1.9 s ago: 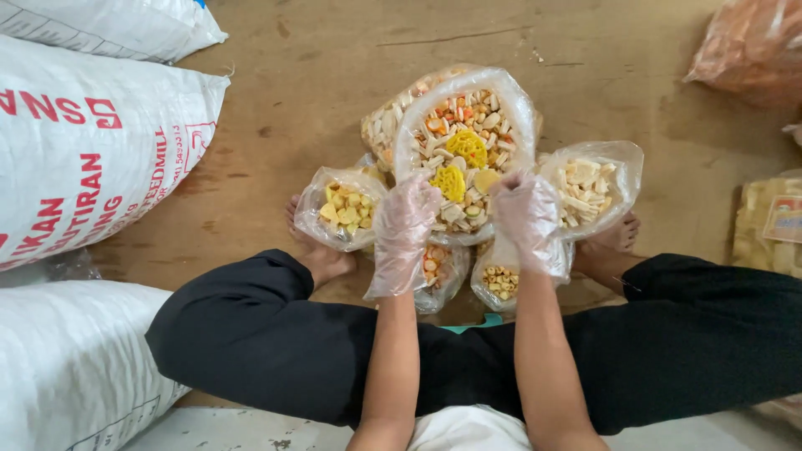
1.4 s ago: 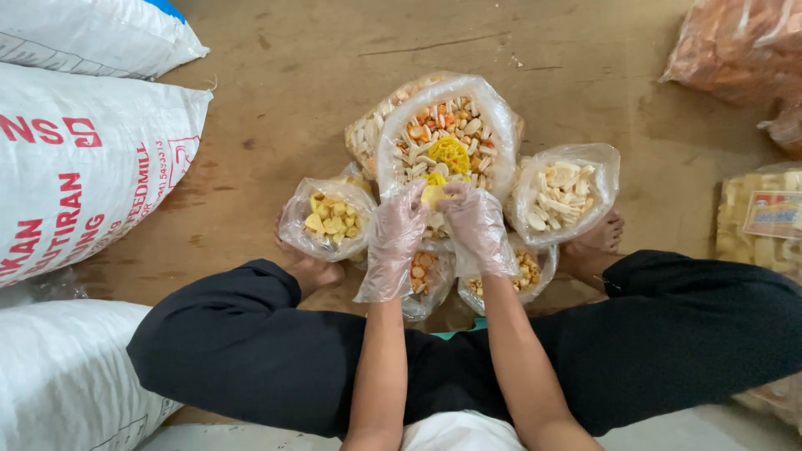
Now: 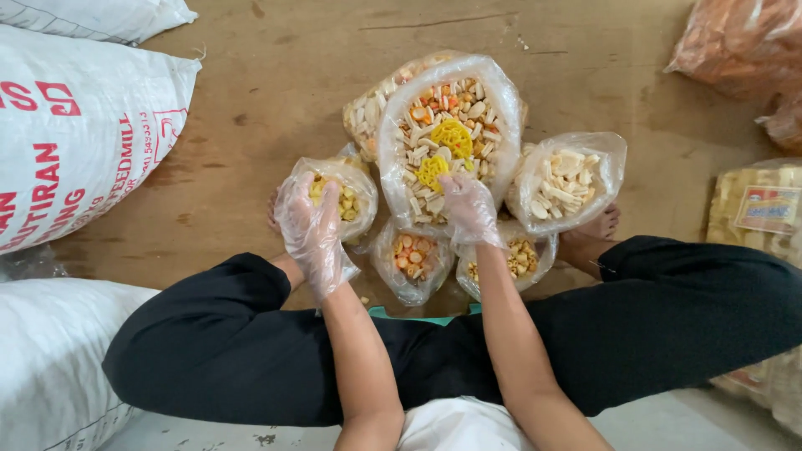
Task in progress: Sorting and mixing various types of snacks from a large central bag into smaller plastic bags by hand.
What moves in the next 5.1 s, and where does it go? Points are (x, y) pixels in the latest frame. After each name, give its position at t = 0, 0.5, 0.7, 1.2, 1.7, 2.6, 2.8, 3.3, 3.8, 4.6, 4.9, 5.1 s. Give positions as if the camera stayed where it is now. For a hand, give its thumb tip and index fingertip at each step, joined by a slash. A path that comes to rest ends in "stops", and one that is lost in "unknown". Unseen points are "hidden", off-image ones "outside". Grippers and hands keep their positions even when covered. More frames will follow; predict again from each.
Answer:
yellow lattice cracker: (432, 173) (435, 164) (438, 178) (476, 165) stops
handful of white crackers: hidden hidden hidden hidden hidden hidden hidden (463, 187) (539, 179) hidden hidden hidden
handful of white crackers: hidden hidden hidden hidden hidden hidden hidden hidden hidden (461, 198) (462, 193) (506, 176)
left hand: (337, 184)/(314, 173) (387, 190)/(377, 167) (443, 183)/(425, 170) (423, 197)/(417, 198) (436, 202)/(431, 198) (440, 203)/(435, 189) (439, 209)/(433, 190) (446, 208)/(432, 182) (447, 196)/(434, 188) (438, 198)/(428, 186) (437, 194)/(428, 182) (438, 191)/(429, 178)
right hand: (441, 178)/(444, 185) (454, 163)/(442, 181) (465, 165)/(453, 195) (467, 186)/(465, 194) (452, 211)/(450, 199) (446, 198)/(449, 190) (444, 195)/(452, 195) (460, 195)/(466, 183) (536, 191)/(542, 180) (460, 195)/(454, 202) (460, 191)/(457, 196) (506, 175)/(504, 179)

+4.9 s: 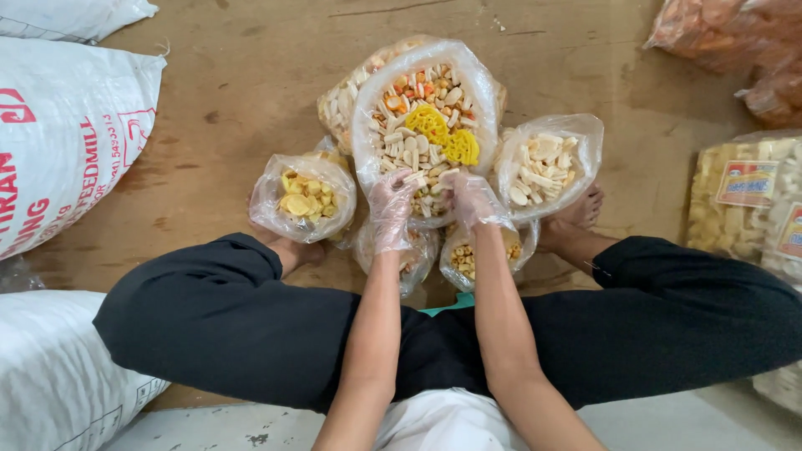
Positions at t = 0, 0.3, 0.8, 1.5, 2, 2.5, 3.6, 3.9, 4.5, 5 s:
handful of white crackers: (447, 179) (490, 160) (535, 151) (537, 147) hidden hidden hidden hidden hidden hidden
few white oblong crackers: (412, 179) (414, 173) (426, 170) hidden hidden hidden hidden hidden hidden hidden
handful of white crackers: hidden hidden hidden hidden hidden hidden (427, 173) (433, 174) (544, 158) hidden
left hand: (422, 181)/(413, 170) (423, 178)/(413, 166) (430, 174)/(419, 162) (415, 179)/(405, 162) (427, 207)/(421, 204) (416, 199)/(418, 207) (436, 186)/(431, 166) (433, 190)/(432, 164) (409, 181)/(404, 163) (421, 186)/(419, 156)
right hand: (445, 177)/(442, 183) (488, 158)/(488, 162) (511, 157)/(527, 143) (529, 151)/(525, 145) (488, 157)/(495, 145) (426, 205)/(427, 192) (422, 171)/(418, 167) (418, 179)/(419, 169) (543, 170)/(600, 190) (430, 172)/(428, 155)

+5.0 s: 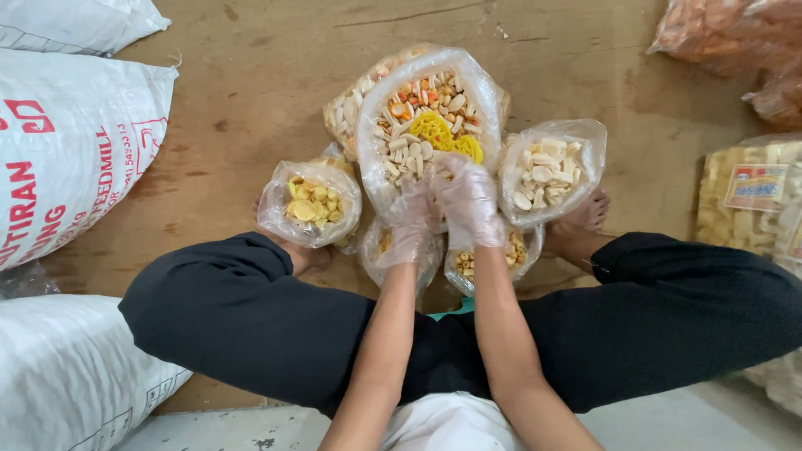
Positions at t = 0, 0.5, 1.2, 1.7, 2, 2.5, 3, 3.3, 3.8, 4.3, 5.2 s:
handful of white crackers: hidden hidden (434, 164) (435, 168) (429, 169) (432, 170) (439, 166) (438, 156) (438, 158) (557, 149) hidden
left hand: (428, 190)/(426, 161) (420, 190)/(418, 183) (425, 195)/(422, 185) (433, 206)/(424, 187) (441, 202)/(430, 189) (426, 199)/(427, 193) (413, 183)/(412, 183) (418, 161)/(402, 158) (420, 163)/(409, 156) (411, 177)/(406, 161) (408, 190)/(414, 155)
right hand: (436, 177)/(434, 160) (411, 170)/(418, 152) (428, 172)/(431, 170) (442, 168)/(440, 178) (432, 167)/(436, 168) (434, 175)/(433, 163) (442, 171)/(444, 163) (447, 170)/(444, 154) (444, 162)/(437, 155) (558, 157)/(562, 151) (406, 171)/(410, 168)

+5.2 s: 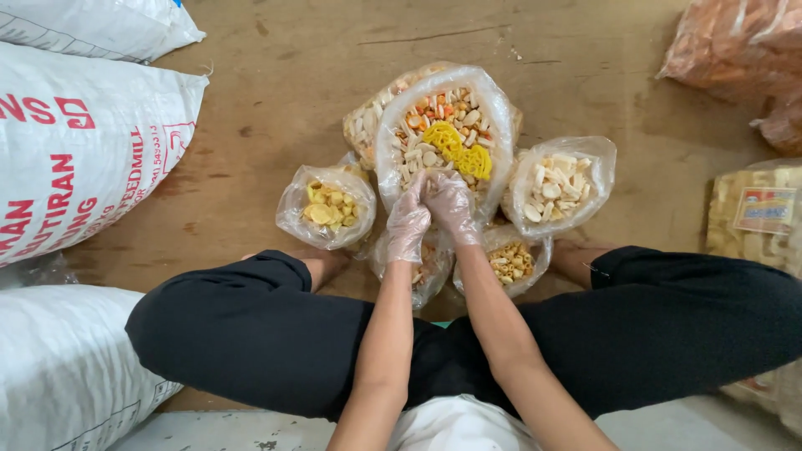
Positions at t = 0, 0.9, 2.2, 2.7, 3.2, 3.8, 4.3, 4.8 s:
handful of white crackers: hidden (439, 174) (543, 162) hidden hidden hidden hidden hidden
handful of white crackers: hidden hidden (443, 181) (442, 180) (460, 178) (569, 168) hidden hidden
left hand: (420, 202)/(428, 168) (441, 181)/(428, 160) (444, 183)/(441, 171) (452, 184)/(456, 192) (447, 175)/(446, 174) (444, 206)/(445, 193) (440, 203)/(438, 203) (430, 204)/(424, 198)
right hand: (419, 183)/(422, 179) (444, 190)/(437, 172) (525, 163)/(531, 149) (450, 191)/(442, 176) (458, 178)/(459, 161) (557, 172)/(563, 162) (441, 192)/(439, 179) (433, 203)/(428, 187)

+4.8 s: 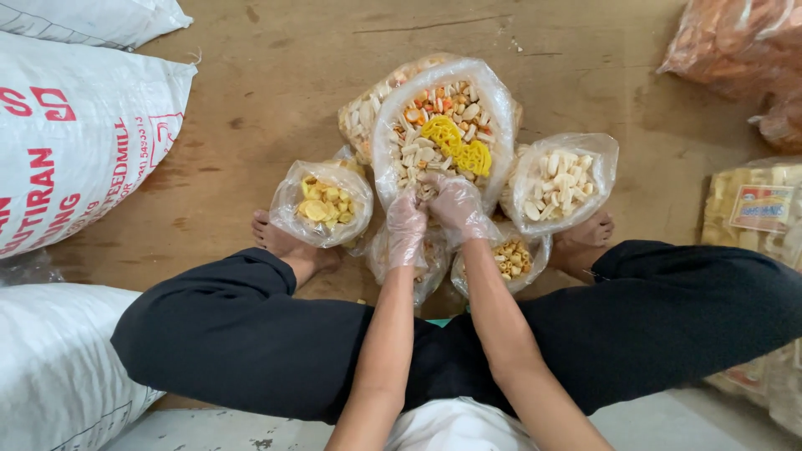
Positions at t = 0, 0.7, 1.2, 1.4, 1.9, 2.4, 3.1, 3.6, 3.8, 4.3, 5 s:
handful of white crackers: hidden (429, 180) (444, 166) (469, 163) (529, 172) (568, 172) hidden hidden hidden hidden hidden
left hand: (425, 200)/(420, 194) (433, 188)/(426, 176) (435, 173)/(430, 163) (433, 170)/(430, 161) (456, 170)/(457, 170) (418, 168)/(407, 164) (412, 200)/(408, 173) (413, 195)/(410, 176) (426, 182)/(419, 181) (414, 178)/(407, 171) (429, 174)/(415, 159)
right hand: (428, 199)/(423, 183) (424, 188)/(426, 176) (454, 172)/(453, 160) (465, 171)/(465, 157) (523, 177)/(525, 162) (559, 179)/(575, 171) (414, 201)/(418, 165) (413, 204)/(420, 190) (417, 200)/(416, 195) (428, 186)/(423, 170) (451, 170)/(458, 143)

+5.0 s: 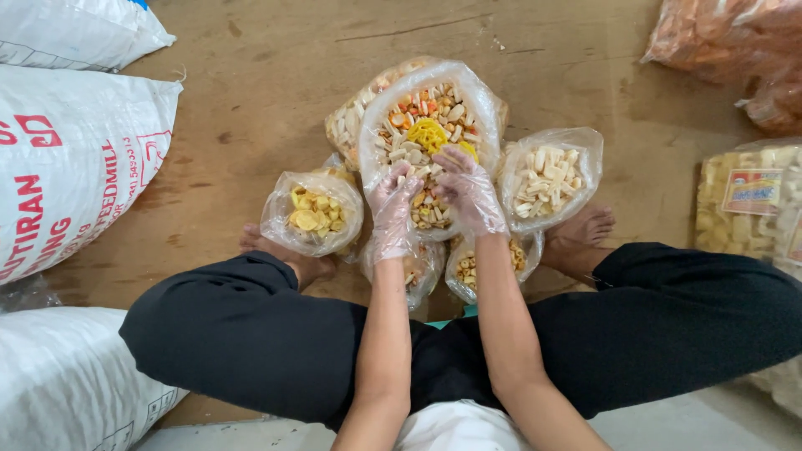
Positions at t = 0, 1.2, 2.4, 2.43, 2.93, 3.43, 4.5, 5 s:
small plastic bag of white crackers: (549, 178) (563, 159) (555, 169) (559, 166) (554, 168) (539, 177) stops
left hand: (418, 181)/(403, 167) (550, 184)/(537, 169) (537, 173)/(533, 157) (533, 172)/(532, 151) (534, 181)/(529, 165) (390, 175)/(387, 169) (391, 172)/(393, 175) (402, 159)/(415, 160)
right hand: (439, 176)/(444, 149) (579, 173)/(609, 155) (598, 155)/(602, 152) (605, 158)/(607, 154) (582, 171)/(570, 173) (413, 171)/(413, 151) (422, 158)/(420, 147) (414, 205)/(414, 186)

